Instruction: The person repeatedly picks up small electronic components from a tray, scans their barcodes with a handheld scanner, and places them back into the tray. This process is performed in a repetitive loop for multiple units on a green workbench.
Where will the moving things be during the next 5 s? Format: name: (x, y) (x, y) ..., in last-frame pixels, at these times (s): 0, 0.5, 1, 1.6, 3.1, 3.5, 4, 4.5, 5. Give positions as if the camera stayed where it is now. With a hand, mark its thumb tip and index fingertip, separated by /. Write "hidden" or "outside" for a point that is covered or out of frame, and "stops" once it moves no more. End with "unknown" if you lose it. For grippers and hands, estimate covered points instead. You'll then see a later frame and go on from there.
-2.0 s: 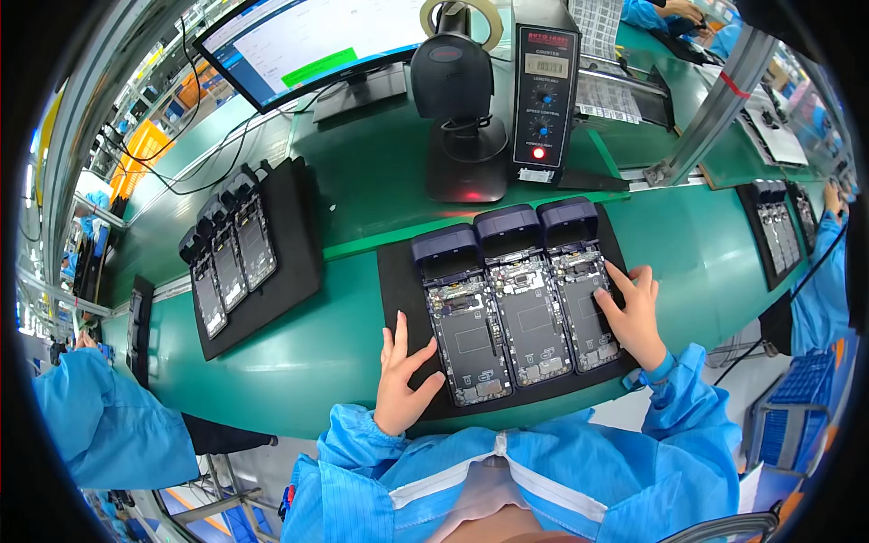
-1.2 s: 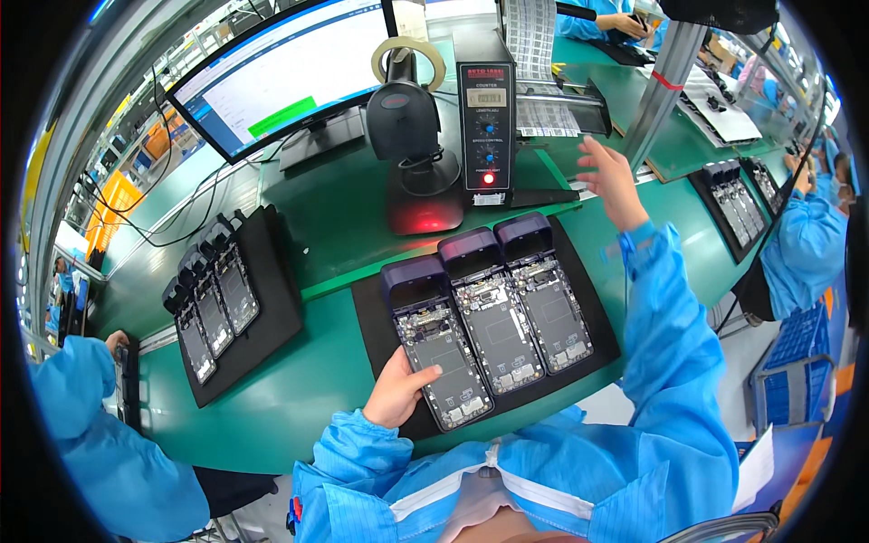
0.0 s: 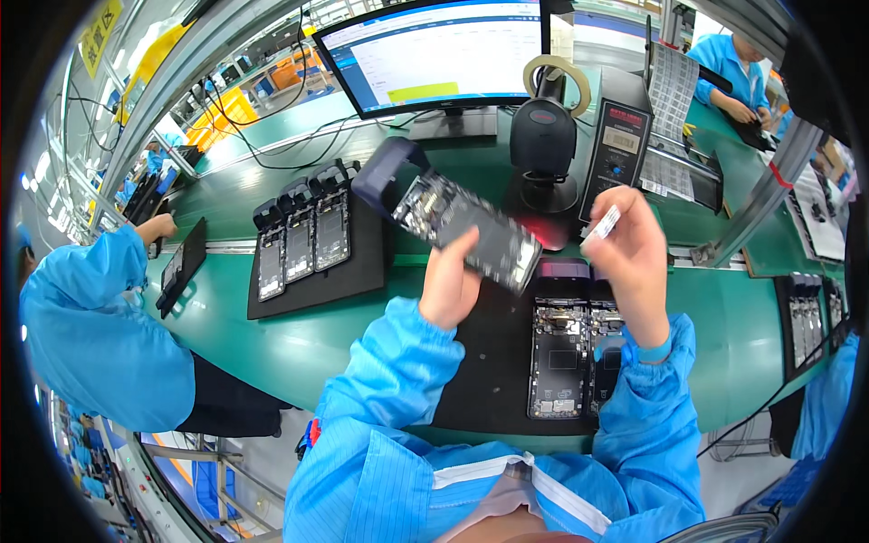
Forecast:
purple open device housing with circuit board: (448, 217) (480, 305) (494, 304) (473, 344) stops
purple open device housing with circuit board: (559, 342) (559, 342) (559, 342) (559, 342) (458, 199) (477, 233) (542, 262) (542, 259) (534, 346)
small white barcode label: (604, 224) (521, 329) (525, 322) (468, 264) hidden hidden (469, 265) stops
small white barcode label: hidden hidden hidden hidden (635, 211) (602, 228) (584, 255) (562, 253) (537, 263)
left hand: (473, 229)/(477, 214) (509, 326)/(513, 286) (508, 320)/(512, 285) (465, 367)/(434, 311) (476, 204)/(491, 197) (511, 262)/(510, 241) (537, 303)/(536, 295) (536, 303)/(538, 285) (525, 368)/(525, 330)
right hand: (585, 242)/(604, 218) (497, 351)/(526, 307) (504, 328)/(543, 297) (682, 197)/(674, 209) (647, 183)/(643, 207) (595, 238)/(600, 213) (580, 248)/(585, 240) (564, 247)/(582, 212) (600, 255)/(604, 251)

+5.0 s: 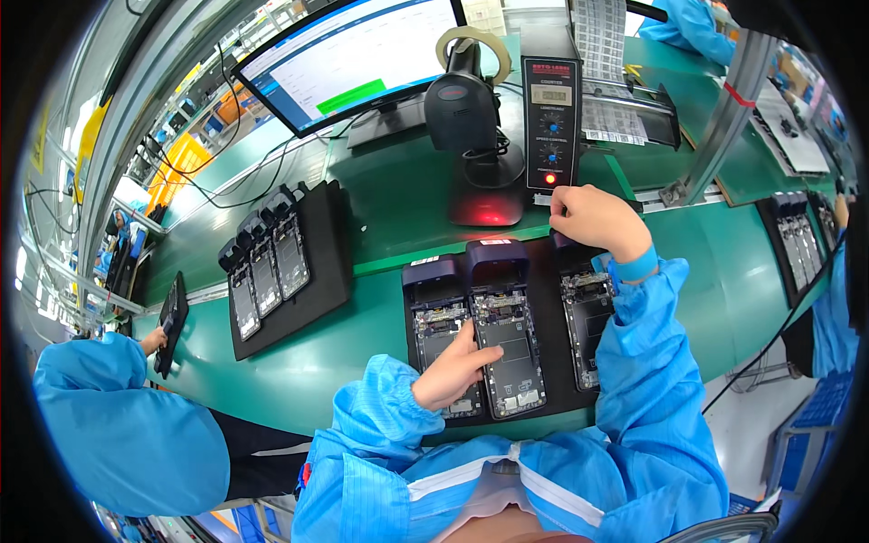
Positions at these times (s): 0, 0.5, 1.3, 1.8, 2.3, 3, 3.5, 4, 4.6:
purple open device housing with circuit board: (585, 315) (561, 331) (453, 266) (401, 208) (498, 296) (514, 311) (565, 316) (578, 321) (580, 319)
small white barcode label: hidden hidden (484, 172) (585, 167) (554, 326) (525, 325) (548, 232) (563, 239) (566, 240)
left hand: (504, 352)/(498, 313) (576, 373)/(573, 325) (475, 290)/(479, 256) (408, 210)/(421, 198) (516, 310)/(493, 237) (538, 316)/(527, 249) (495, 381)/(484, 315) (443, 383)/(423, 344) (439, 389)/(422, 348)
right hand: (558, 219)/(563, 214) (583, 184)/(575, 204) (498, 189)/(492, 185) (586, 138)/(585, 165) (520, 381)/(544, 289) (511, 328)/(532, 241) (592, 334)/(597, 285) (592, 326)/(619, 280) (616, 309)/(622, 279)

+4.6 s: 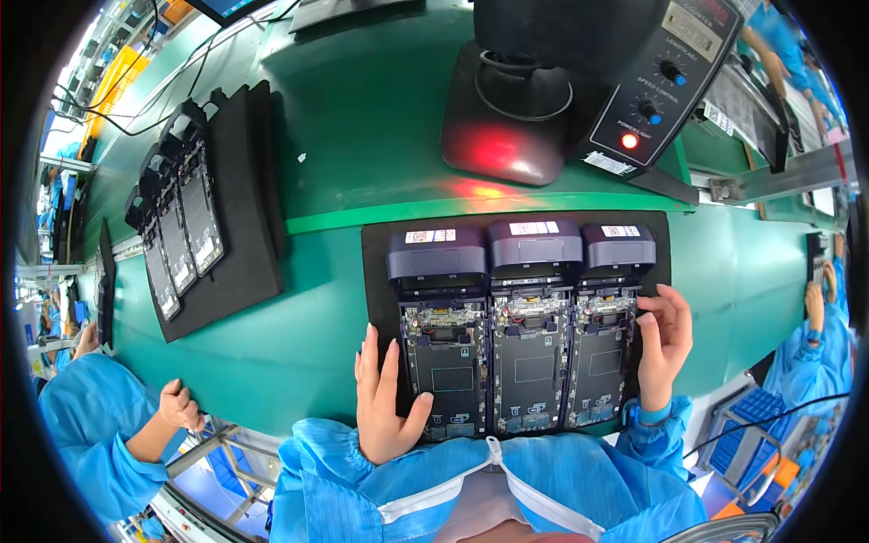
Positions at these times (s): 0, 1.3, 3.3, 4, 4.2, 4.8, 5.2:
black foam tray: (516, 330) (519, 329) (777, 224) hidden hidden hidden hidden
purple open device housing with circuit board: (174, 235) (174, 235) (174, 235) (174, 235) (174, 235) (169, 228) (183, 219)
purple open device housing with circuit board: (197, 201) (197, 201) (197, 201) (197, 201) (197, 201) (195, 194) (212, 176)
left hand: (417, 395)/(395, 343) (341, 378)/(364, 319) (638, 366)/(659, 335) (279, 327)/(259, 298) (159, 224)/(144, 214) (160, 258)/(151, 263) (156, 257)/(159, 249)
right hand: (644, 318)/(660, 285) (663, 337)/(673, 310) (774, 217)/(777, 216) (689, 334)/(688, 310) (357, 430)/(348, 386) (277, 242)/(278, 199) (266, 193)/(305, 168)

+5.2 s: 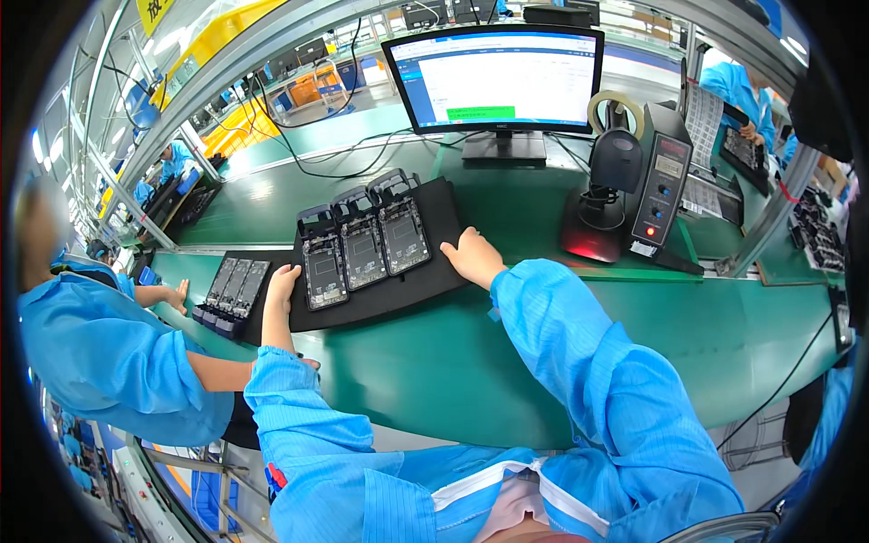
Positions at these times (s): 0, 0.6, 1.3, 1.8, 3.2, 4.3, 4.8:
black foam tray: (377, 258) (486, 370) (576, 376) (569, 380) (583, 367) stops
purple open device housing with circuit board: (322, 261) (409, 353) (530, 355) (530, 360) (539, 360) stops
purple open device housing with circuit board: (361, 243) (479, 348) (584, 348) (586, 354) (598, 360) stops
purple open device housing with circuit board: (402, 224) (541, 341) (633, 347) (635, 353) (647, 355) stops
left hand: (300, 266)/(298, 265) (363, 354)/(354, 314) (513, 388)/(499, 339) (515, 400)/(506, 349) (546, 353)/(540, 301) (423, 483)/(414, 482) (440, 505)/(437, 508)
right hand: (446, 245)/(469, 242) (594, 415)/(618, 393) (667, 403)/(687, 376) (669, 415)/(684, 387) (671, 337)/(687, 295) (689, 301)/(695, 312) (678, 313)/(684, 330)

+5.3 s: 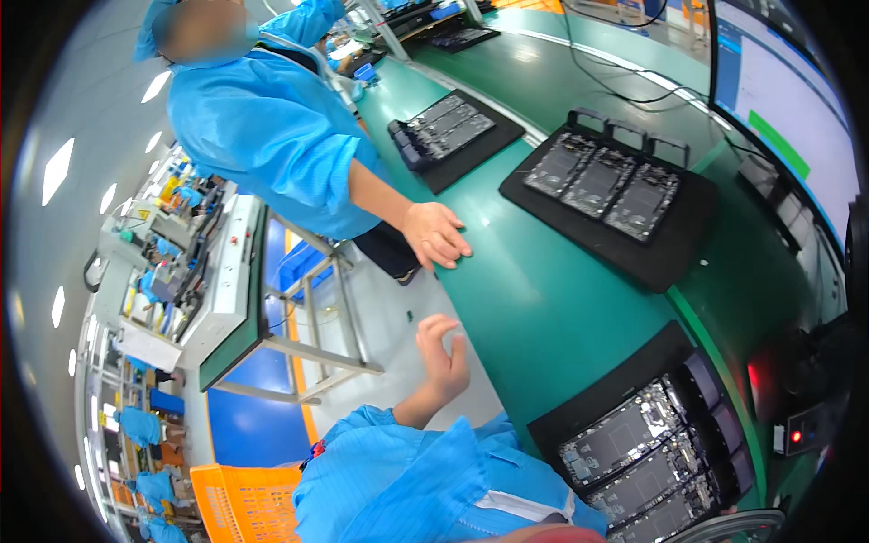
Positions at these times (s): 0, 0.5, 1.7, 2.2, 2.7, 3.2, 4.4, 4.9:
purple open device housing with circuit board: (631, 421) (631, 421) (631, 421) (631, 421) (647, 437) (645, 446) (714, 438) (700, 466)
left hand: (455, 334)/(453, 324) (604, 458)/(634, 440) (599, 413)/(628, 376) (607, 434)/(645, 398) (643, 433)/(672, 380) (625, 457)/(666, 424) (664, 440)/(692, 421) (663, 459)/(702, 422)

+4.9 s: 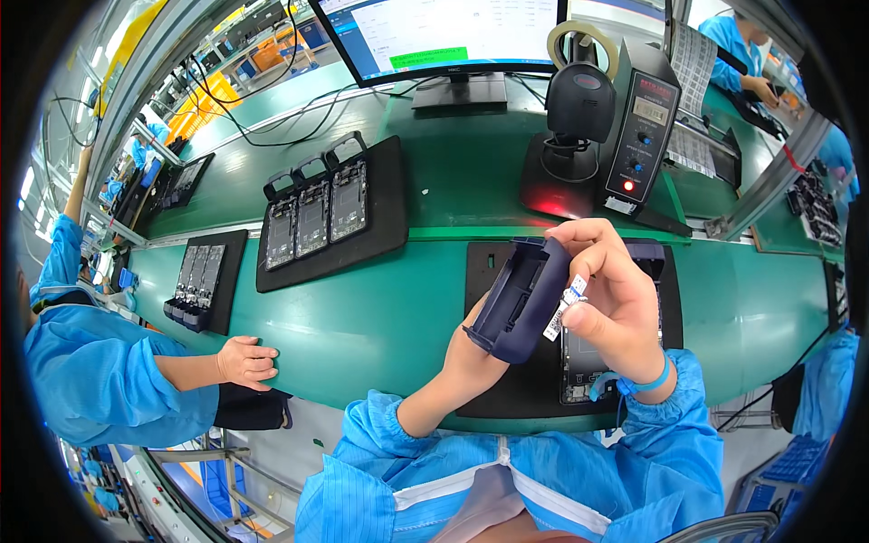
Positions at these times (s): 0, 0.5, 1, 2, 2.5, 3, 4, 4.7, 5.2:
purple open device housing with circuit board: (519, 299) (540, 316) (507, 329) (529, 339) stops
purple open device housing with circuit board: (584, 356) (584, 356) (584, 356) (535, 241) (488, 172) (587, 281) (578, 325) stops
purple open device housing with circuit board: (648, 278) (648, 278) (648, 278) (648, 278) (648, 278) (648, 278) (634, 329) (529, 257) (493, 165)
small white barcode label: (565, 307) (570, 324) (500, 240) hidden hidden (507, 243) (507, 243) hidden hidden
small white barcode label: hidden hidden hidden (648, 181) (684, 224) (600, 289) (573, 248) stops
small white barcode label: hidden hidden hidden hidden hidden hidden hidden (572, 156) (688, 204)
left hand: (530, 327)/(520, 277) (529, 326)/(518, 288) (488, 339)/(451, 281) (544, 266)/(548, 241) (491, 178)/(496, 170) (572, 317)/(574, 285) (627, 363)/(629, 337) (513, 282)/(522, 259) (494, 176)/(504, 169)
right hand: (556, 322)/(571, 289) (558, 318)/(593, 267) (718, 180)/(705, 187) (661, 163)/(656, 182) (696, 184)/(693, 207) (593, 312)/(627, 272) (650, 264)/(667, 233) (592, 164)/(578, 169) (701, 171)/(689, 198)

